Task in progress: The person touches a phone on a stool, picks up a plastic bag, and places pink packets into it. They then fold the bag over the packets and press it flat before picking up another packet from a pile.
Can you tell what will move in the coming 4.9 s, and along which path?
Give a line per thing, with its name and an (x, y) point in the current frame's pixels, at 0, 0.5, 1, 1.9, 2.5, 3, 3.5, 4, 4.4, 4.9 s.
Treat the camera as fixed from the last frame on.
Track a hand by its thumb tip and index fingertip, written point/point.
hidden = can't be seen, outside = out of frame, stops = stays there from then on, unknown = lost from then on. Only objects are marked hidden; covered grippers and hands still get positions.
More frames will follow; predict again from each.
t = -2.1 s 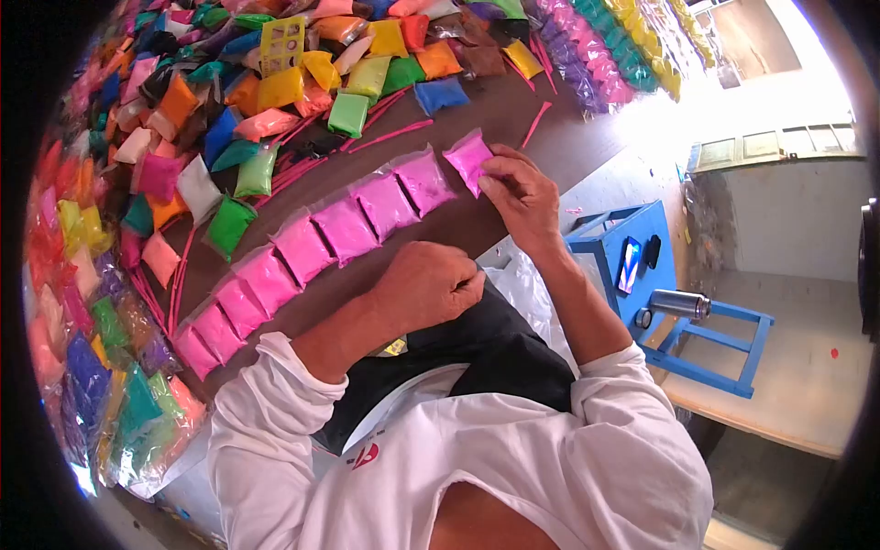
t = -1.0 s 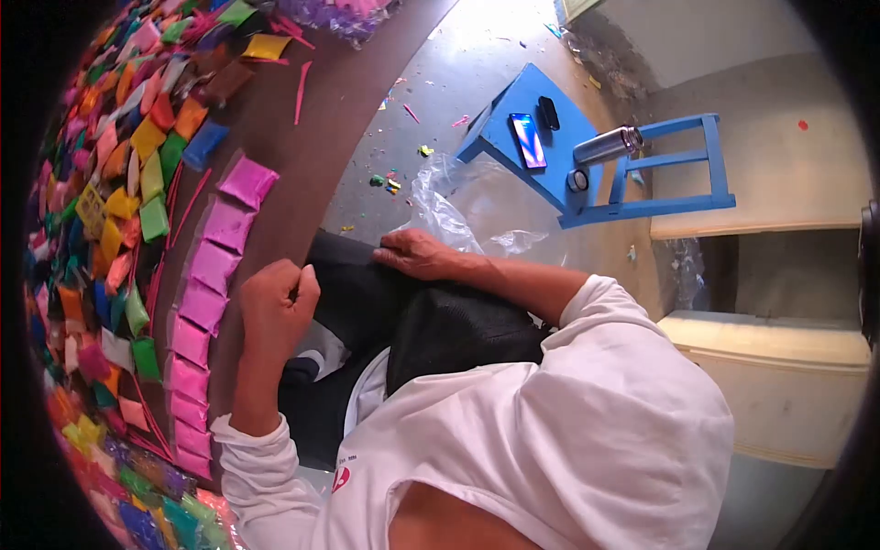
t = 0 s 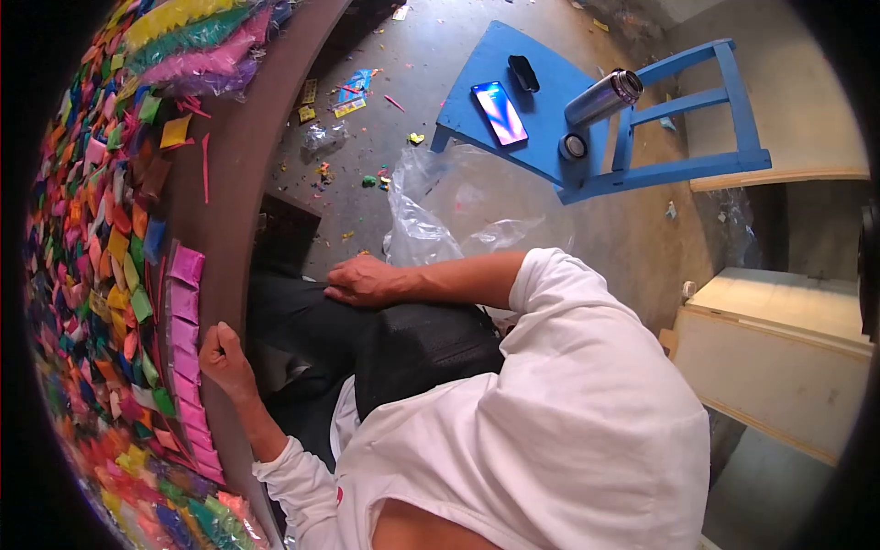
left hand: (220, 324)/(227, 349) (218, 322)/(229, 348) (217, 323)/(227, 348) (217, 321)/(229, 347) (217, 323)/(228, 347) (217, 325)/(228, 348) (219, 329)/(224, 354) (220, 339)/(224, 357) (232, 340)/(235, 346) (246, 329)/(244, 350)
right hand: (332, 297)/(341, 287) (506, 168)/(517, 143) (509, 162)/(515, 136) (508, 156)/(513, 133) (497, 131)/(501, 112) (463, 184)/(463, 186) (425, 226)/(440, 225) (288, 192)/(319, 191) (168, 246)/(189, 237) (170, 247)/(192, 236)

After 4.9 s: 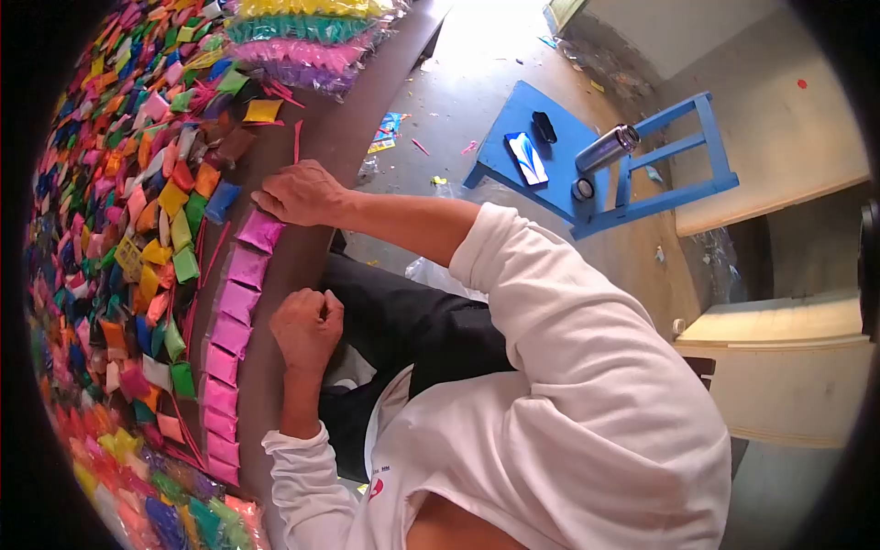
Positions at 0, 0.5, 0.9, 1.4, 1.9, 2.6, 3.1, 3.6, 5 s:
pink clay packet: hidden hidden hidden hidden hidden hidden hidden (103, 152) (270, 262)
left hand: (329, 294)/(321, 315) (334, 283)/(324, 300) (331, 293)/(322, 304) (327, 295)/(323, 303) (323, 296)/(320, 303) (310, 300)/(309, 307) (297, 298)/(297, 308) (319, 294)/(321, 298) (285, 269)/(297, 280)
right hand: (259, 201)/(282, 199) (258, 202)/(278, 200) (256, 194)/(272, 194) (150, 175)/(161, 169) (107, 165)/(110, 163) (120, 167)/(116, 162) (121, 169)/(116, 168) (106, 145)/(104, 151) (266, 234)/(260, 249)

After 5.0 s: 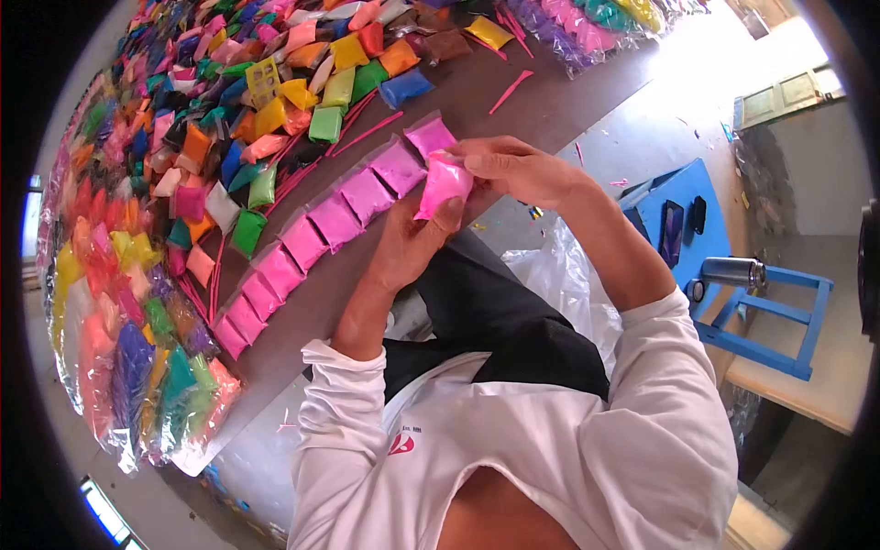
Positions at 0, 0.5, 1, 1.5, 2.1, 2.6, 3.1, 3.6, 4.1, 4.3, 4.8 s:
pink clay packet: (444, 186) (441, 186) (452, 200) (456, 215) (457, 217) (458, 218) (457, 222) stops
right hand: (467, 158)/(438, 166) (458, 179)/(448, 184) (482, 179)/(468, 176) (480, 198)/(468, 196) (485, 201)/(471, 200) (484, 199)/(469, 201) (473, 196)/(460, 185) (474, 193)/(459, 189) (484, 183)/(472, 181) (525, 154)/(518, 156) (483, 195)/(475, 194)

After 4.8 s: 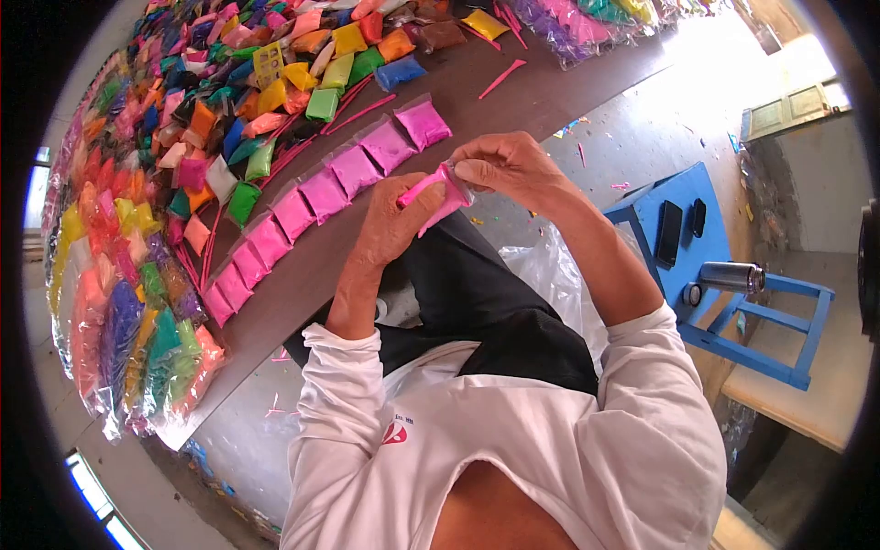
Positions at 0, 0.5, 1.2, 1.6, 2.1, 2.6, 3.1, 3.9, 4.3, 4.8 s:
right hand: (460, 167)/(455, 168) (457, 175)/(449, 171) (454, 171)/(446, 168) (465, 169)/(458, 163) (557, 141)/(550, 138) (471, 181)/(468, 169) (458, 181)/(457, 174) (463, 160)/(460, 182) (531, 144)/(531, 155) (492, 184)/(500, 212)

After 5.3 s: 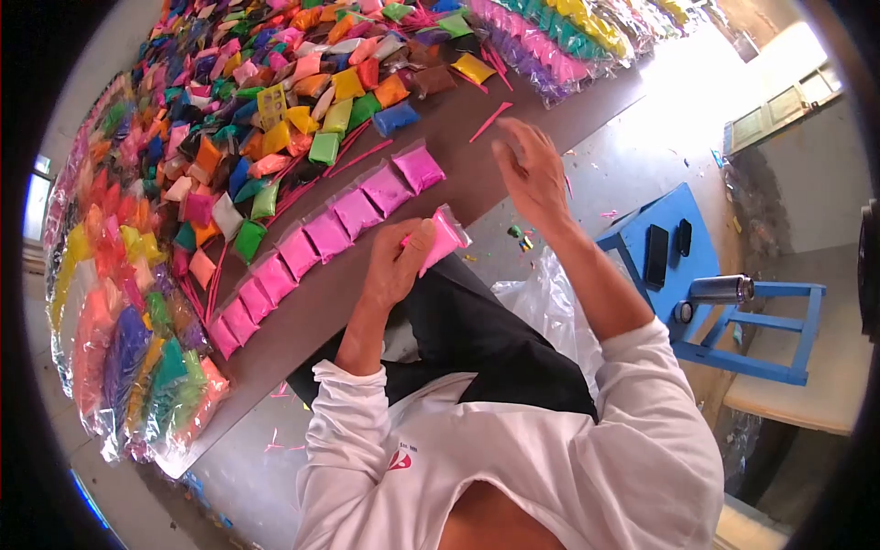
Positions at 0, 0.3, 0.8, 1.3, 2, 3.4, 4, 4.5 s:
pink clay packet: (437, 238) (435, 239) (435, 238) (440, 235) (468, 144) (453, 147) (441, 148) (443, 146)
pink plastic modeling tool: (490, 122) (490, 122) (491, 111) (517, 97) stops
left hand: (430, 225)/(420, 253) (426, 223)/(418, 251) (426, 222)/(415, 253) (422, 221)/(421, 249) (442, 233)/(424, 251) (452, 267)/(440, 268) (447, 268)/(439, 266) (444, 266)/(442, 262)
right hand: (498, 141)/(504, 122) (544, 144)/(553, 120) (476, 155)/(484, 127) (470, 241)/(468, 253) (468, 141)/(484, 152) (450, 149)/(457, 137) (409, 167)/(417, 149) (346, 217)/(357, 198)

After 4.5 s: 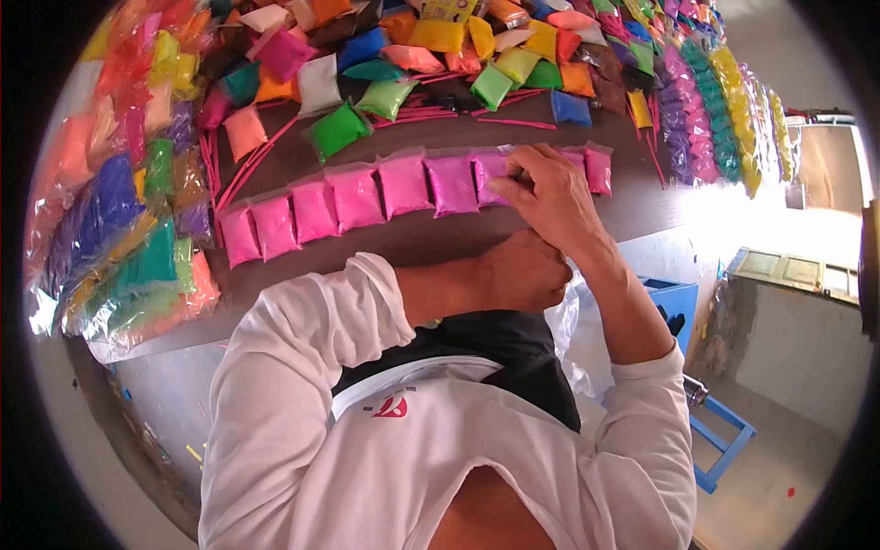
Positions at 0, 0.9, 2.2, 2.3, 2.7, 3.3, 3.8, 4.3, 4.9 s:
pink clay packet: hidden hidden hidden hidden hidden outside outside (588, 229) (587, 225)
left hand: (554, 286)/(549, 278) (553, 285)/(564, 271) (559, 282)/(559, 273) (559, 286)/(554, 277) (562, 288)/(552, 281) (560, 285)/(548, 279) (574, 267)/(554, 268) (586, 264)/(582, 245) (593, 246)/(579, 243)
right hand: (496, 185)/(518, 174) (366, 201)/(393, 190) (342, 115)/(364, 109) (386, 60)/(404, 61) outside outside outside (604, 216)/(591, 212) (602, 240)/(584, 224)

